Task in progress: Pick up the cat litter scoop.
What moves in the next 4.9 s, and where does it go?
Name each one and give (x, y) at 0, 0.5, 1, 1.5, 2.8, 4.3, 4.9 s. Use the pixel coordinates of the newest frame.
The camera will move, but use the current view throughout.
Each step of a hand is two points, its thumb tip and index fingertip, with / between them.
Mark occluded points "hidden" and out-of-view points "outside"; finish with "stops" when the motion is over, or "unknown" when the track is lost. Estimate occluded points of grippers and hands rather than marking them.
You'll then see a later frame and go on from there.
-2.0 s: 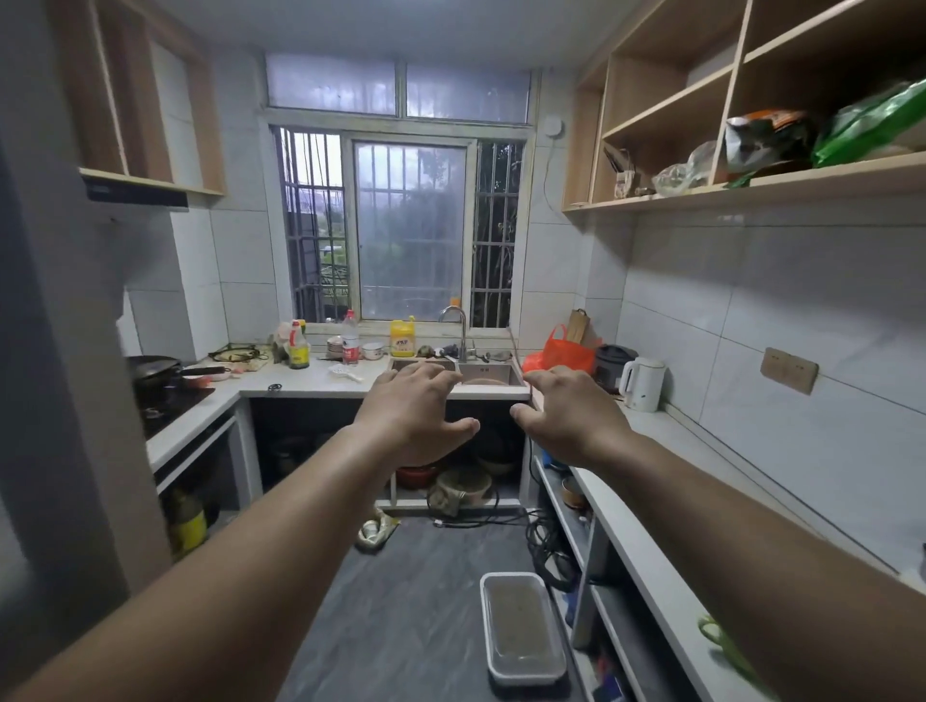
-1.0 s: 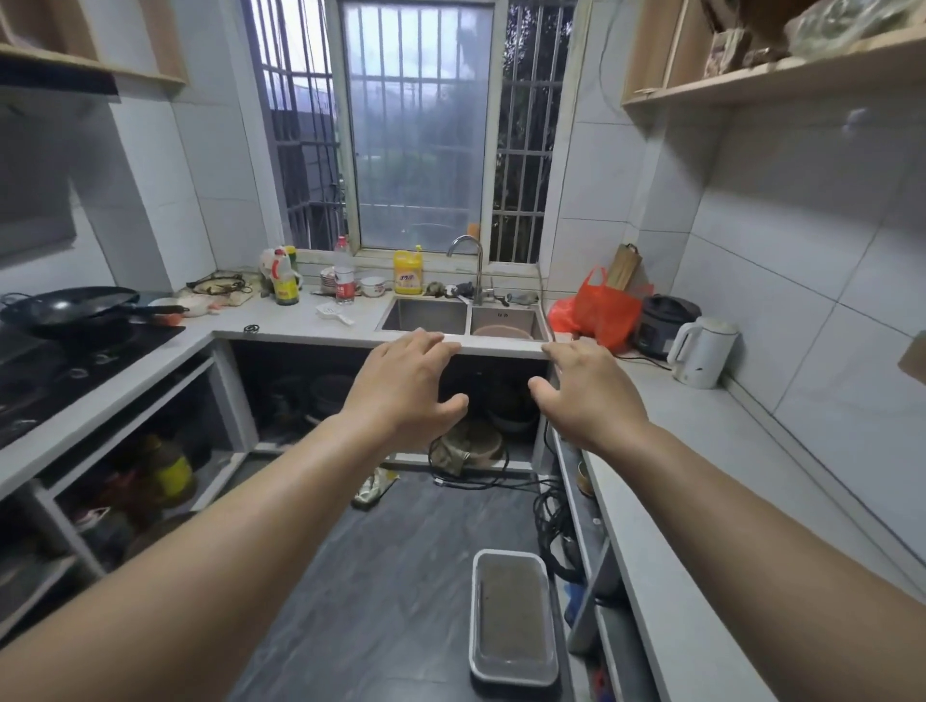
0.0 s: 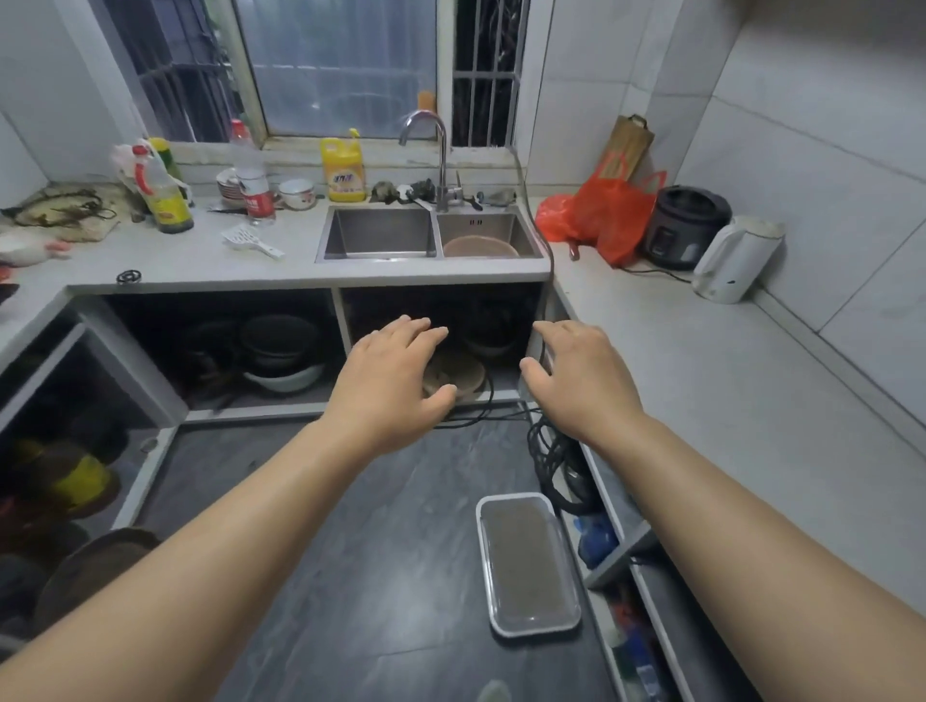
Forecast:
white slotted cat litter scoop: (249, 240) (249, 240) (249, 240) (249, 240) (249, 240) (248, 233) (172, 232)
left hand: (454, 383)/(442, 324) (497, 366)/(489, 325) (452, 334)/(453, 301) (355, 287)/(349, 259) (213, 226)/(200, 211) (232, 239)/(213, 230) (160, 271)/(128, 262)
right hand: (529, 355)/(539, 320) (556, 346)/(561, 332) (496, 326)/(509, 315) (394, 277)/(406, 263) (260, 224)/(270, 219) (262, 240)/(267, 241) (190, 251)/(200, 251)

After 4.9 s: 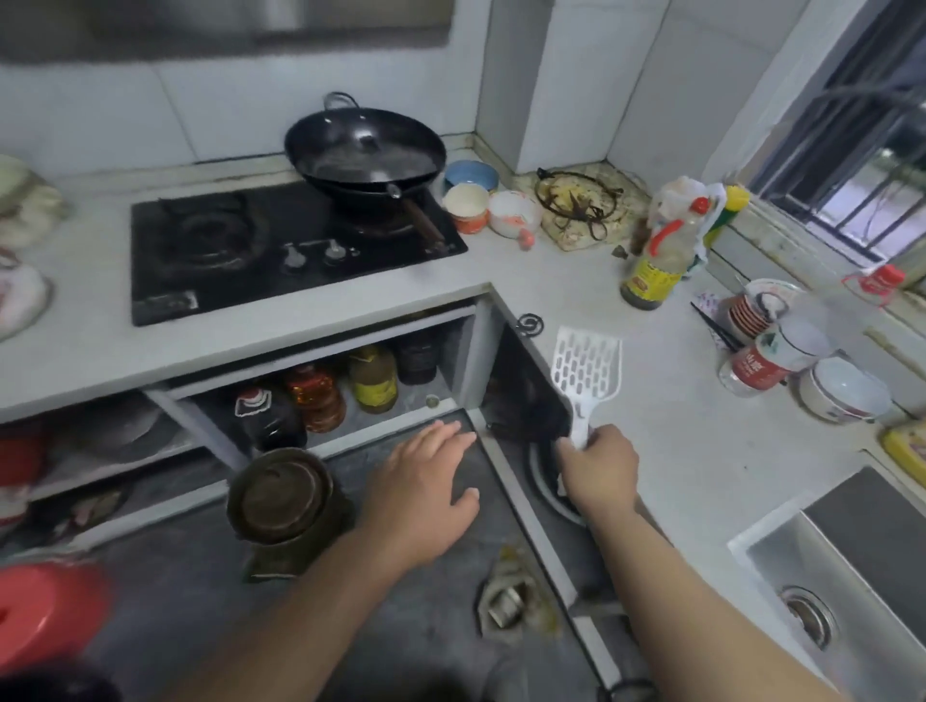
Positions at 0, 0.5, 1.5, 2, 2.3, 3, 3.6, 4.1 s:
white slotted cat litter scoop: (584, 388) (220, 437) outside outside outside outside outside outside
left hand: (479, 480)/(474, 419) (154, 590)/(147, 504) outside outside outside outside outside outside
right hand: (567, 443)/(580, 454) (215, 517)/(234, 521) outside outside outside outside outside outside

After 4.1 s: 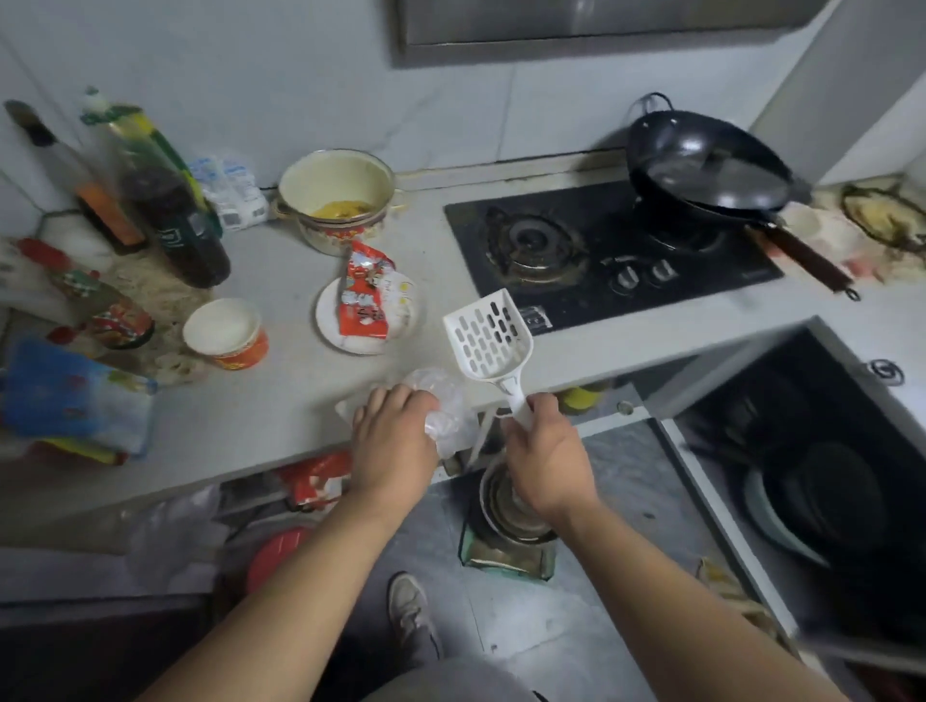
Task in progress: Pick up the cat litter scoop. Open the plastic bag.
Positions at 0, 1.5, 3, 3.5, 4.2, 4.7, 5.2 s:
white slotted cat litter scoop: (499, 360) outside outside outside outside outside outside
clear plastic bag: (427, 407) outside outside outside outside outside outside
left hand: (411, 446)/(433, 409) outside outside outside outside outside outside
right hand: (511, 415)/(523, 415) outside outside outside outside outside outside

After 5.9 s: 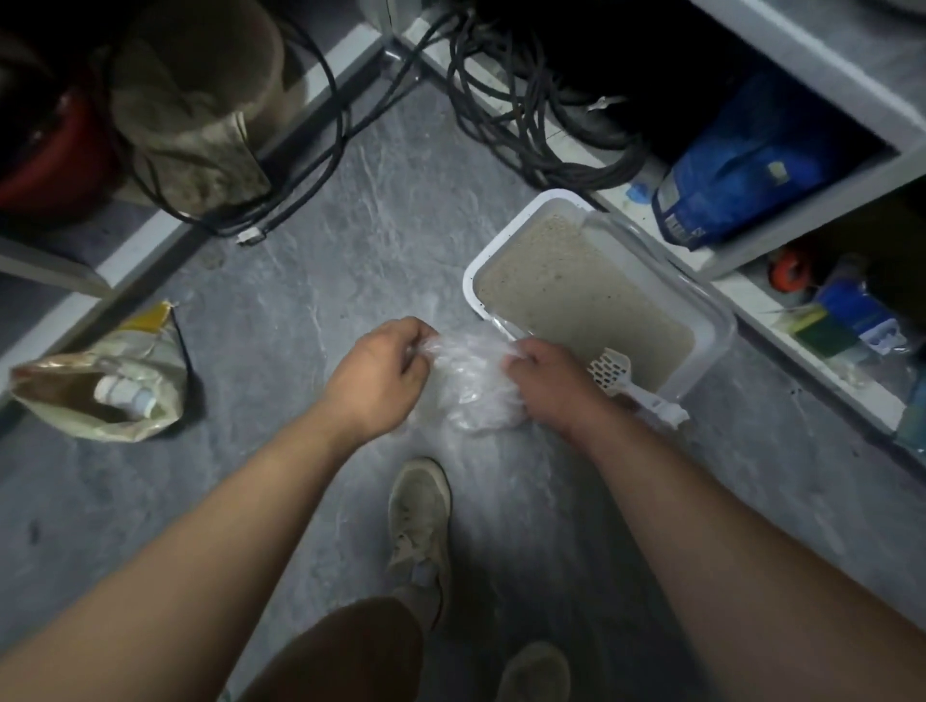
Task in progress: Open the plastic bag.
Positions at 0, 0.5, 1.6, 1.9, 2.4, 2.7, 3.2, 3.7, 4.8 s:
clear plastic bag: (472, 381) (432, 369) (421, 373) (423, 382) (412, 395) (407, 401) (411, 411) (437, 398) (444, 406)
left hand: (425, 351)/(434, 343) (417, 347)/(417, 347) (399, 357)/(394, 341) (385, 332)/(390, 334) (395, 350)/(386, 343) (391, 352)/(384, 343) (392, 361)/(385, 334) (419, 388)/(439, 376) (429, 411)/(431, 374)
right hand: (499, 357)/(498, 366) (463, 344)/(462, 346) (458, 346)/(454, 359) (442, 360)/(453, 354) (440, 374)/(432, 335) (414, 430)/(410, 381) (423, 408)/(411, 390) (447, 411)/(439, 387) (451, 418)/(441, 384)

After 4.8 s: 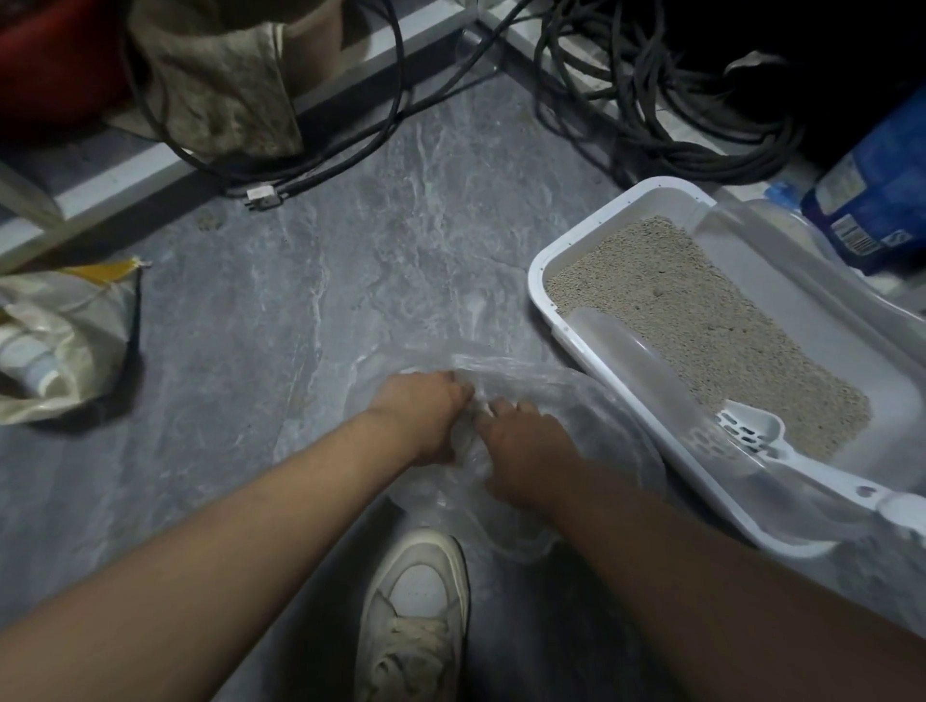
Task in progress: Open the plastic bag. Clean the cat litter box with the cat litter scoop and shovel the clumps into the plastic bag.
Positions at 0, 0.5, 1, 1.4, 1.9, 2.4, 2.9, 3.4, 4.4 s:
clear plastic bag: (477, 449) (469, 435) (466, 452) (473, 450) (475, 429) (480, 446) (490, 439) (512, 449) (544, 448)
left hand: (455, 451)/(465, 396) (450, 419)/(476, 386) (441, 463)/(442, 422) (466, 430)/(477, 423) (464, 433)/(441, 384) (481, 409)/(499, 395) (500, 420)/(493, 368) (540, 393)/(535, 345) (603, 357)/(580, 372)
right hand: (485, 470)/(476, 416) (477, 430)/(466, 403) (473, 477)/(463, 440) (495, 446)/(470, 413) (495, 435)/(491, 408) (504, 434)/(504, 405) (517, 449)/(520, 419) (536, 490)/(528, 419) (650, 401)/(640, 383)

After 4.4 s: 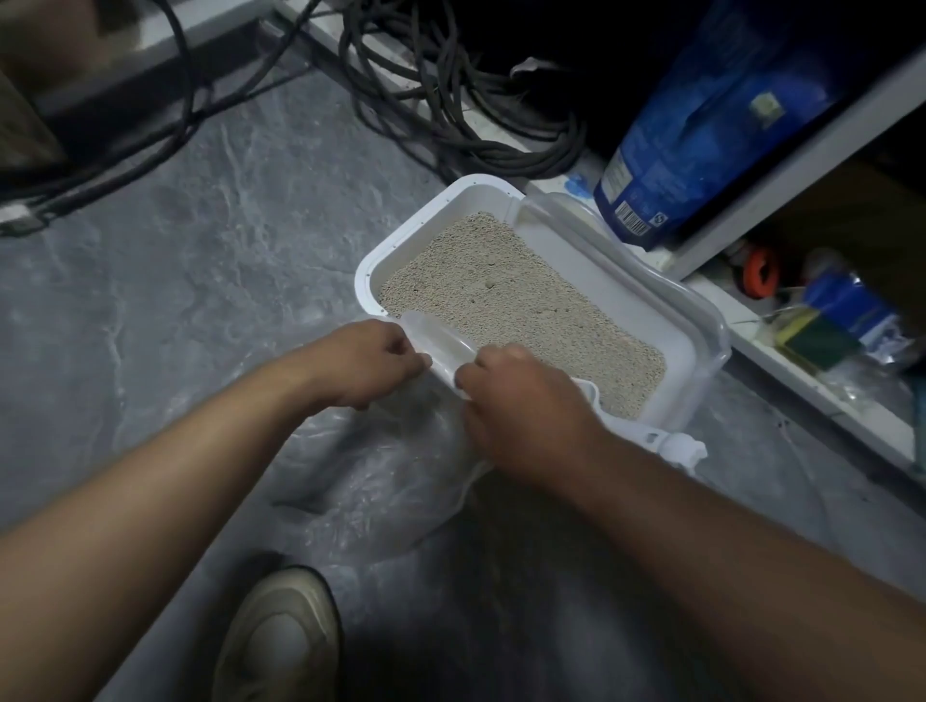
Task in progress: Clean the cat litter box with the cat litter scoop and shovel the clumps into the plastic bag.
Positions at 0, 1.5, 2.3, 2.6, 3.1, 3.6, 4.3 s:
white slotted cat litter scoop: (600, 412) (561, 277) (612, 336) (659, 395) (633, 388) (617, 376) (587, 365)
left hand: (426, 357)/(409, 375) (465, 334)/(439, 376) (457, 337)/(433, 378) (462, 332)/(441, 374) (459, 330)/(439, 377) (458, 333)/(441, 377) (457, 335)/(431, 382)
right hand: (467, 395)/(460, 378) (602, 279)/(607, 289) (662, 314)/(662, 334) (699, 361)/(711, 382) (667, 370)/(682, 395) (656, 364)/(667, 388) (624, 356)/(633, 380)

